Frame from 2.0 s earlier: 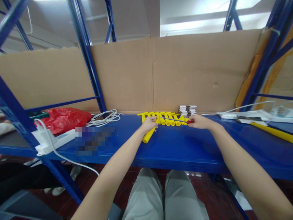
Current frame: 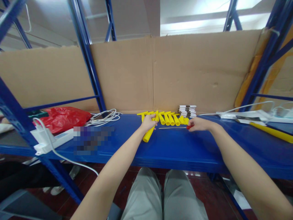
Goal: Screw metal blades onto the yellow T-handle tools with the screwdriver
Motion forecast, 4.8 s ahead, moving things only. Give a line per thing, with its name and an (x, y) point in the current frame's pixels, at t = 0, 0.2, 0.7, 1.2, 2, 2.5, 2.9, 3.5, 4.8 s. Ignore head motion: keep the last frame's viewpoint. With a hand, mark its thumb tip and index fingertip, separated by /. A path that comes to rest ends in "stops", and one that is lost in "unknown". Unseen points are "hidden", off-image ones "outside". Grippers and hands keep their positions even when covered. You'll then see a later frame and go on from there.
yellow T-handle: (151, 129) (151, 129) (156, 129) (159, 127) (160, 128) (157, 128) (157, 128) (156, 128) (188, 121)
left hand: (158, 122)/(158, 114) (158, 122)/(159, 112) (163, 124)/(166, 115) (166, 125)/(172, 118) (166, 125)/(172, 118) (164, 124)/(167, 115) (164, 124)/(166, 115) (163, 124)/(167, 115) (192, 118)/(194, 117)
right hand: (189, 130)/(190, 130) (184, 132)/(185, 131) (175, 126)/(175, 126) (170, 120)/(171, 122) (171, 120)/(173, 120) (181, 117)/(182, 119) (200, 124)/(202, 126) (200, 125)/(200, 127) (197, 116)/(200, 116)

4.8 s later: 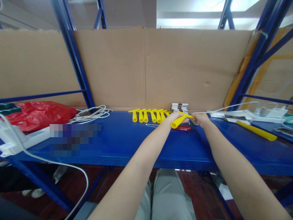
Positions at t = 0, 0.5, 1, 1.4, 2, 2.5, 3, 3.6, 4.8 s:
yellow T-handle: (179, 120) (162, 116) (149, 114) (156, 121) stops
left hand: (183, 116)/(185, 116) (167, 111)/(170, 102) (149, 114)/(158, 107) (157, 122)/(168, 118) (157, 121)/(168, 118) (157, 122)/(168, 118) (157, 123)/(169, 120) stops
right hand: (189, 114)/(191, 115) (192, 120)/(192, 122) unknown

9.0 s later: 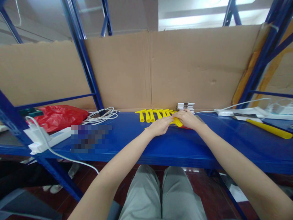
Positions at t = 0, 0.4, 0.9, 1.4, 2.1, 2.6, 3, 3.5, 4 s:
small yellow clamp plate: hidden (180, 120) (181, 121) (181, 119) (185, 112) (184, 116) (184, 118) (184, 119) hidden
right hand: (176, 117)/(172, 117) (179, 118)/(172, 117) (180, 119)/(172, 117) (180, 118)/(173, 117) (187, 115)/(188, 118) (186, 119)/(189, 118) (185, 118)/(186, 118) (185, 117)/(185, 119) (175, 119)/(180, 121)

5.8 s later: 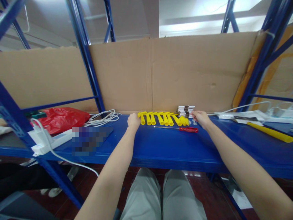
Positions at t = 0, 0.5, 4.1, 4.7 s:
long yellow scraper with blade: (267, 131) (267, 131) (239, 100) (168, 111)
left hand: (137, 118)/(137, 118) (139, 121)/(138, 120) (153, 118)/(155, 114) (153, 116)/(151, 110)
right hand: (189, 111)/(190, 115) (188, 113)/(189, 116) (237, 98)/(245, 96) (173, 113)/(172, 108)

